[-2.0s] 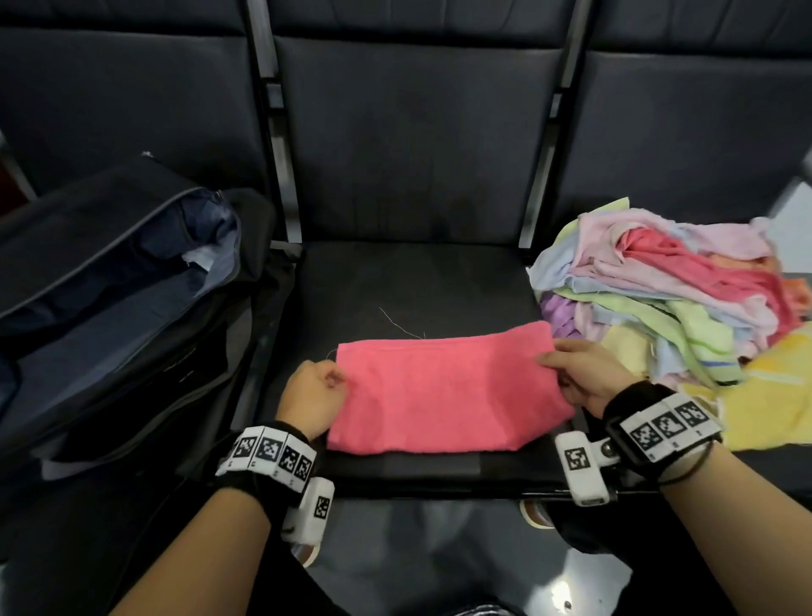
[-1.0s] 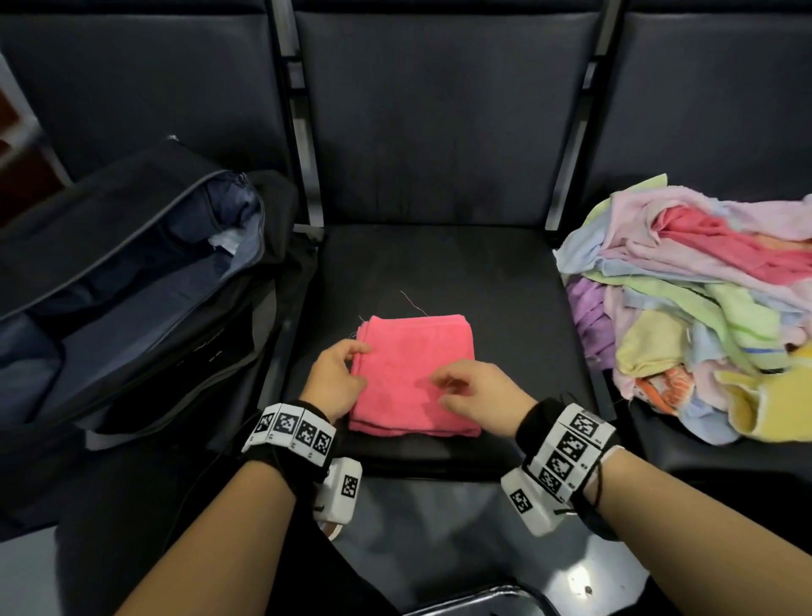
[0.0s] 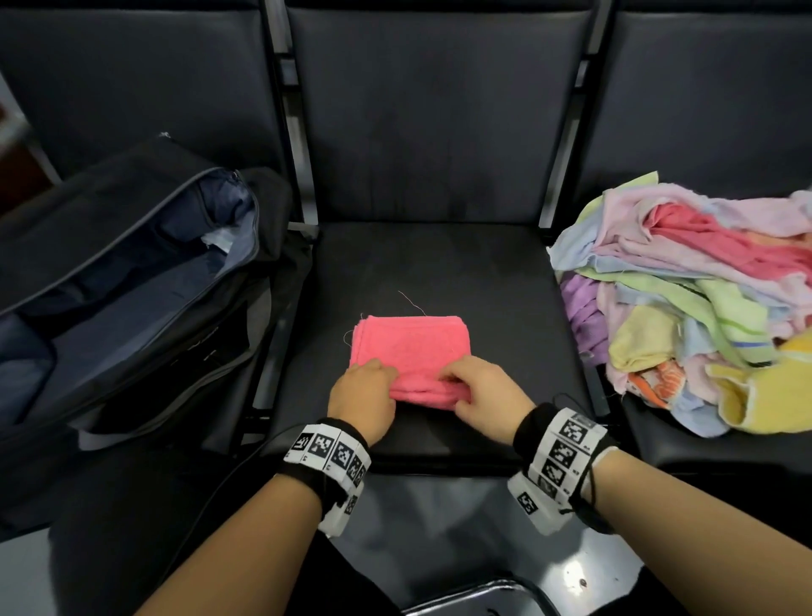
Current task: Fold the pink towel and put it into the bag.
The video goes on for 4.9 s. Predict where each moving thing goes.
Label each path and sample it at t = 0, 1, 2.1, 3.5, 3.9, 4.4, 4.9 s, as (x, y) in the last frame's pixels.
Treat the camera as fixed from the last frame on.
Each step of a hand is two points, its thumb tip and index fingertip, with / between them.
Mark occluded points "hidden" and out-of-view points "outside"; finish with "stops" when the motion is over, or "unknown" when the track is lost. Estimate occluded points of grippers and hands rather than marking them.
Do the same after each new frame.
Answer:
pink towel: (411, 359) (436, 372) (436, 395) (291, 282) (206, 279) (229, 290) (244, 285)
left hand: (384, 392)/(396, 380) (383, 375)/(379, 378) (382, 375)/(383, 368) (247, 256)/(251, 247) (149, 255)/(167, 253) (190, 267)/(198, 267) (216, 263)/(219, 269)
right hand: (461, 406)/(440, 377) (486, 367)/(483, 347) (470, 377)/(482, 374) (295, 305)/(287, 248) (170, 242)/(171, 225) (193, 259)/(197, 247) (227, 270)/(237, 255)

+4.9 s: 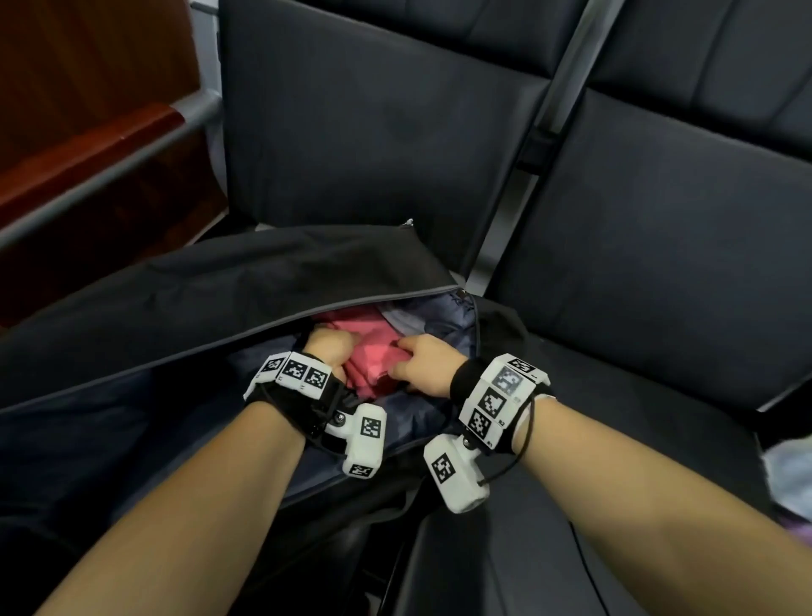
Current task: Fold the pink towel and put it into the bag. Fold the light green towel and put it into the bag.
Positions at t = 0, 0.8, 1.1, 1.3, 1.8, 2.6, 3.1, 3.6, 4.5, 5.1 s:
pink towel: (370, 353) (321, 297) stops
light green striped towel: outside outside outside outside outside outside outside (770, 535) (689, 594) outside
left hand: (364, 337)/(365, 344) (746, 490)/(782, 500) outside outside outside unknown
right hand: (389, 370)/(396, 342) outside outside outside outside unknown

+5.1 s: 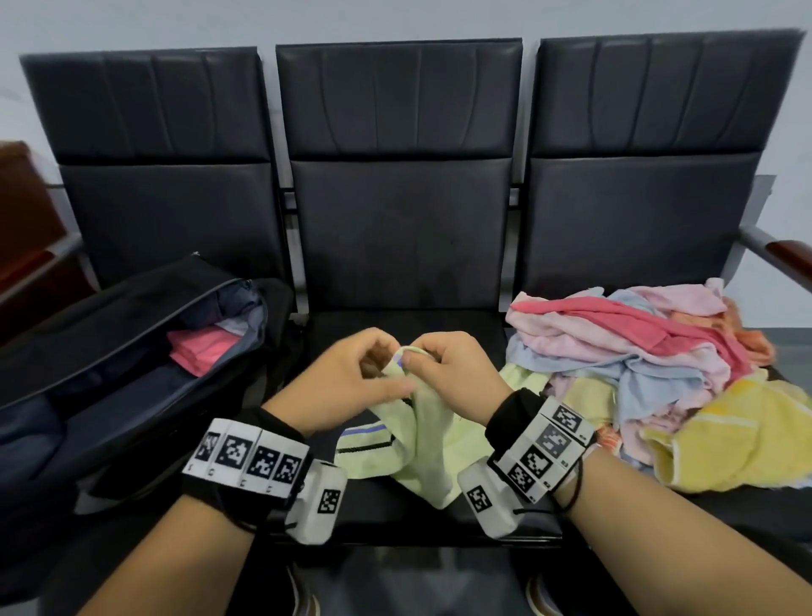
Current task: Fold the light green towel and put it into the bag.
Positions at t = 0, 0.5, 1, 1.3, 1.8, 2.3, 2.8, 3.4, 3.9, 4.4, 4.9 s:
light green striped towel: (425, 432) (378, 402) (368, 380) (411, 442) (425, 452) (425, 444) (423, 424) (379, 410) (411, 417) (403, 451) (403, 454)
left hand: (414, 381)/(401, 362) (293, 309)/(303, 313) (258, 332)/(270, 333) (374, 374)/(399, 371) (411, 403)/(403, 410) (379, 385)/(382, 399) (367, 361)/(370, 380) (261, 317)/(266, 340) (334, 350)/(348, 330) (379, 352)/(391, 344) (396, 362)/(407, 353)
right hand: (403, 355)/(409, 374) (423, 408)/(464, 409) (427, 373)/(451, 381) (407, 402)/(408, 405) (407, 401)/(414, 413) (435, 417)/(431, 418) (438, 373)/(449, 385) (486, 363)/(490, 385) (473, 348)/(466, 346) (403, 379)/(413, 378) (389, 377)/(412, 371)

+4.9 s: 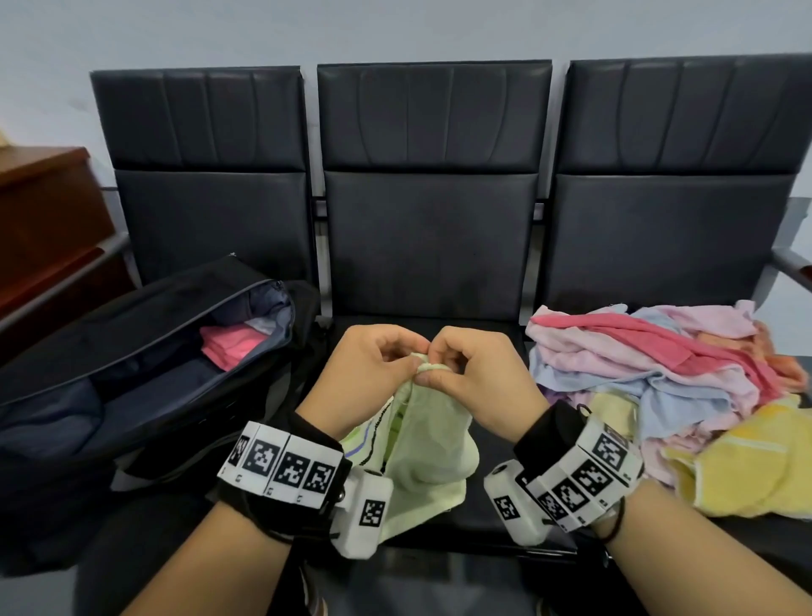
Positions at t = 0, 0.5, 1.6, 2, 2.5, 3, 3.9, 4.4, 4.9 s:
light green striped towel: (422, 451) (421, 458) (372, 403) (388, 379) (415, 371) (426, 362) (425, 459) (429, 437) (430, 446)
left hand: (420, 361)/(431, 353) (425, 398)/(440, 364) (294, 301)/(304, 293) (270, 304)/(275, 300) (260, 296)/(276, 279) (293, 271)/(308, 272) (307, 435)/(321, 438) (336, 391)/(347, 380) (335, 450)/(346, 437)
right hand: (413, 375)/(435, 370) (407, 379)/(440, 380) (481, 436)/(485, 428) (522, 308)/(522, 313) (552, 281)/(550, 280) (538, 248)/(534, 255) (523, 426)/(525, 431) (521, 390)/(517, 389) (509, 449)/(521, 455)

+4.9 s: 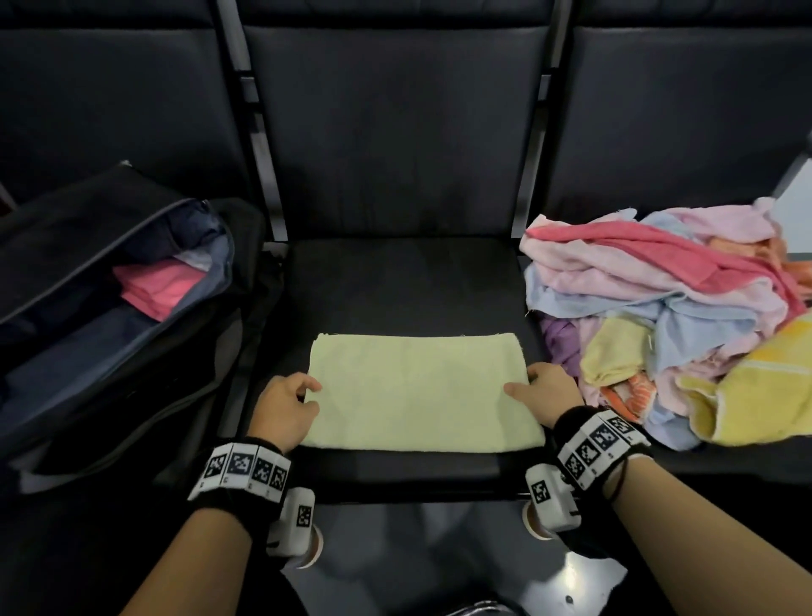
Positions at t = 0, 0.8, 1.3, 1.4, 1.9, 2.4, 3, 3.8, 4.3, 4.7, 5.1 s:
light green striped towel: (420, 392) (395, 402) (390, 399) (388, 398) (390, 386) (390, 386) (402, 393) (406, 410) (380, 402) (281, 326) (132, 313)
left hand: (310, 407)/(321, 391) (346, 380)/(354, 381) (353, 411)/(368, 378) (343, 411)/(360, 379) (388, 439)/(390, 413) (363, 414)/(380, 406) (359, 403)/(358, 398) (365, 399)/(350, 406) (393, 415)/(392, 365) (275, 315)/(278, 294) (112, 298)/(131, 301)
right hand: (507, 387)/(522, 393) (405, 373)/(394, 347) (420, 419)/(406, 394) (415, 431)/(398, 410) (434, 445)/(404, 432) (430, 458)/(407, 423) (442, 387)/(447, 384) (436, 391)/(445, 384) (389, 381)/(376, 357) (290, 298)/(306, 257) (139, 290)/(142, 265)

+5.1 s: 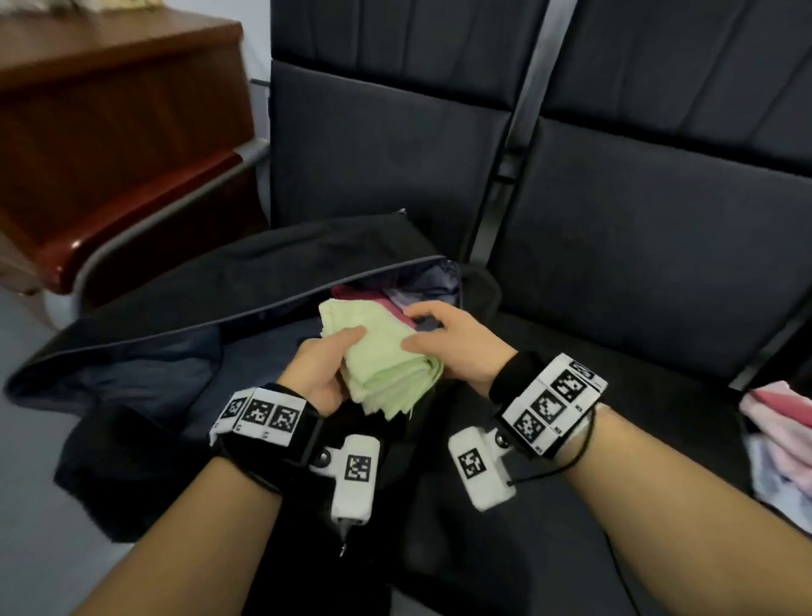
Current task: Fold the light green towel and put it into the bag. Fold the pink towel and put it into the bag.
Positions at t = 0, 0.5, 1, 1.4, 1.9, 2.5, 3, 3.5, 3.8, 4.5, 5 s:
light green striped towel: (378, 356) (320, 338) (336, 334) (327, 337) stops
pink towel: (787, 405) (787, 405) (787, 405) (787, 405) outside outside outside outside outside outside outside
left hand: (364, 333)/(371, 338) (316, 347)/(315, 343) (334, 320)/(317, 315) (618, 386)/(639, 381) (807, 459)/outside outside outside (750, 513)/(723, 532) (700, 522)/(677, 542) (737, 576)/(744, 594) outside
right hand: (400, 341)/(402, 315) (346, 357)/(344, 334) (392, 337)/(386, 312) (718, 448)/(700, 417) outside outside outside outside (800, 589)/(785, 567) (792, 597)/(756, 589) outside

